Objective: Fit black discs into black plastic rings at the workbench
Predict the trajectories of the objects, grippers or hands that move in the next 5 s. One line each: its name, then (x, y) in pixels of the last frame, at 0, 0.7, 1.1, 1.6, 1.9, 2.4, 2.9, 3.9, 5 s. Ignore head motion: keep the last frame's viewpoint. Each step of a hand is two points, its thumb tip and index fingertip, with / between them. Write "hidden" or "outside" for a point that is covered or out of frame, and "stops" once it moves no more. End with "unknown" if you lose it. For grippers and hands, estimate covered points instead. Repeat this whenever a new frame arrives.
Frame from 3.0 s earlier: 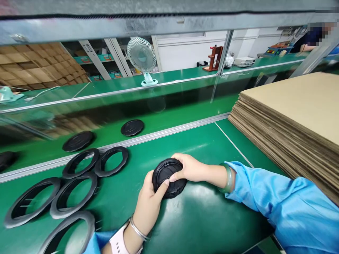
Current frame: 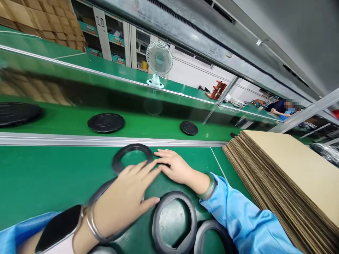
black plastic ring: (132, 159) (167, 163) (167, 163) (183, 146) (182, 151) (181, 157) (174, 175) (164, 171) (165, 172)
left hand: (156, 194)/(161, 170) (157, 204)/(165, 205) (157, 210)/(159, 213) (158, 208)/(158, 212) (156, 207)/(157, 210) (153, 208)/(158, 207) (156, 207)/(159, 203) (155, 204)/(158, 203) (155, 204)/(159, 204)
right hand: (159, 166)/(153, 163) (168, 153)/(166, 147) (170, 155)/(166, 146) (171, 151)/(168, 144) (170, 154)/(162, 152) (169, 158)/(159, 157) (163, 170)/(156, 162) (162, 161)/(158, 153) (166, 152)/(158, 153)

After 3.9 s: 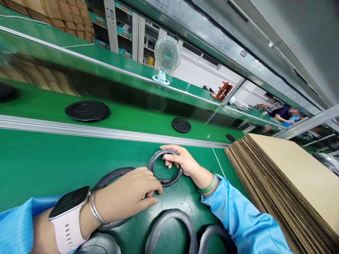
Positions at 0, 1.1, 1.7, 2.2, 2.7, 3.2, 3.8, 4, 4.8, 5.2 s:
black plastic ring: (166, 167) (166, 168) (173, 162) (166, 174) (163, 165) (163, 164) (160, 164) (160, 164) (158, 158) (155, 157)
black plastic disc: (231, 138) (231, 138) (231, 138) (231, 138) (231, 138) (226, 136) (196, 132) (199, 132) (204, 130) (201, 153)
left hand: (155, 199)/(159, 199) (155, 199)/(159, 200) (162, 196)/(157, 190) (164, 192)/(162, 186) (162, 180)/(157, 182) (159, 178)/(155, 174) (156, 179)/(153, 171) (156, 178)/(153, 171) (157, 175)/(149, 166) (157, 175)/(152, 156)
right hand: (165, 157)/(161, 149) (169, 149)/(161, 149) (181, 143)/(172, 144) (171, 151)/(163, 156) (180, 135)/(176, 138) (215, 135)/(217, 136) (196, 136)/(194, 131) (202, 131)/(197, 129) (198, 131)/(196, 132) (167, 161)/(165, 158)

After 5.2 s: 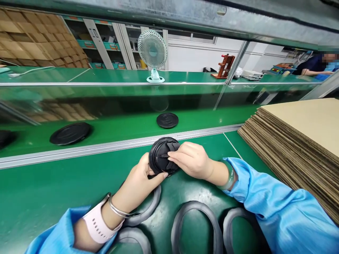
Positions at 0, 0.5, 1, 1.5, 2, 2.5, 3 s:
right hand: (172, 159)/(170, 156) (174, 162)/(169, 160) (175, 164)/(170, 162) (170, 161)/(169, 159) (170, 161)/(169, 160) (168, 159)/(163, 150) (175, 146)/(173, 135)

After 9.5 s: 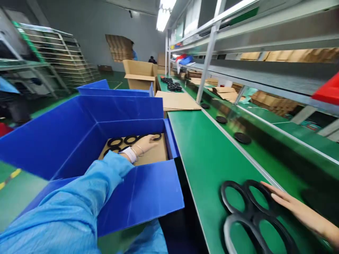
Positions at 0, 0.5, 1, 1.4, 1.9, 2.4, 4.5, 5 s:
bunch of black plastic rings: (119, 152) (119, 152) (122, 152) (137, 150) (196, 151) (231, 166) hidden hidden
bunch of black plastic rings: (144, 138) (144, 138) (144, 138) (144, 138) (144, 138) (144, 138) (151, 142) hidden
left hand: (158, 145)/(156, 138) (118, 162)/(114, 154) (126, 165)/(124, 155) (137, 156)/(137, 151) (187, 152)/(193, 146) (219, 172)/(235, 157) (150, 145)/(149, 137) unknown

